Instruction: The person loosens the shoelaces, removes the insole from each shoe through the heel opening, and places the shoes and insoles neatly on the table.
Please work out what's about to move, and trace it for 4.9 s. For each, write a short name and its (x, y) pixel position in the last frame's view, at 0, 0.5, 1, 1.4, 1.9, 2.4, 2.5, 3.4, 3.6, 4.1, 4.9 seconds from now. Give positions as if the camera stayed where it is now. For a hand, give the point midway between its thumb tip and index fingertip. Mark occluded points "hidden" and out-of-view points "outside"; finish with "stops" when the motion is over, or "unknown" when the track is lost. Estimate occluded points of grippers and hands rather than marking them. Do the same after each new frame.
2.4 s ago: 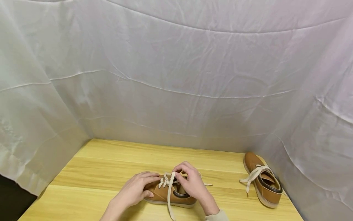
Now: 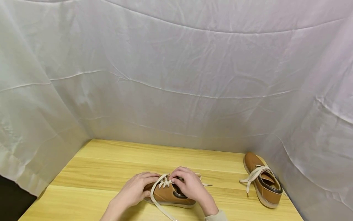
right hand: (171, 180) (173, 177) (171, 179) (171, 180) (174, 175) (172, 177) (171, 178) (176, 174) stops

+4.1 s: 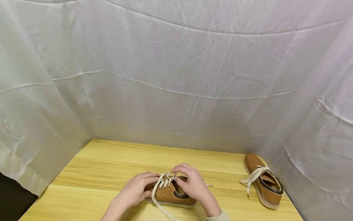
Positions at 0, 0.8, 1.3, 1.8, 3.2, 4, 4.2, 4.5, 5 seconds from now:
right hand: (173, 175) (175, 174) (180, 172) (178, 171) (179, 171) (182, 169) (179, 172) stops

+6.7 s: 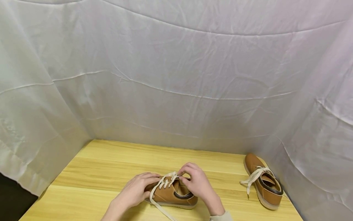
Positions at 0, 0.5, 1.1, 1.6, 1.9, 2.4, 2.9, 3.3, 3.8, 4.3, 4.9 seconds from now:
right hand: (180, 177) (181, 177) (189, 169) (195, 170) (193, 170) (182, 172) (181, 177) (187, 173) (197, 170) (198, 176) (187, 173)

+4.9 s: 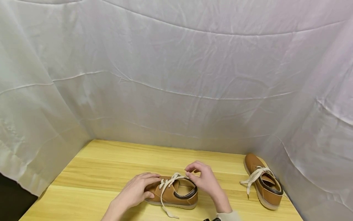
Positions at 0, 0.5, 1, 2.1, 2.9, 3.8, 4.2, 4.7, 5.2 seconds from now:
cream shoelace: (173, 179) (171, 180) (171, 180) (177, 178) (176, 178) (172, 179) (173, 179) (177, 177) (182, 178)
right hand: (187, 173) (179, 179) (179, 179) (199, 170) (196, 171) (178, 180) (181, 177) (192, 168) (206, 165)

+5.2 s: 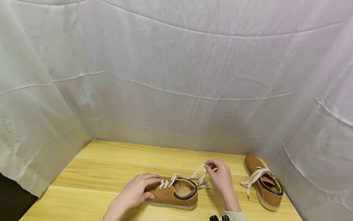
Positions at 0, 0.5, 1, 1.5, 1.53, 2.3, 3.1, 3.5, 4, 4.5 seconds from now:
brown leather shoe: (170, 193) (170, 193) (170, 193) (169, 193) (169, 193) (177, 189) (172, 191) (172, 191) (174, 191) (175, 190)
left hand: (159, 188) (159, 188) (168, 185) (173, 189) (173, 189) (172, 182) (174, 182) (172, 182) (168, 181) (166, 181)
right hand: (206, 165) (206, 168) (188, 172) (184, 179) (184, 179) (188, 192) (181, 185) (178, 184) (183, 184) (190, 184)

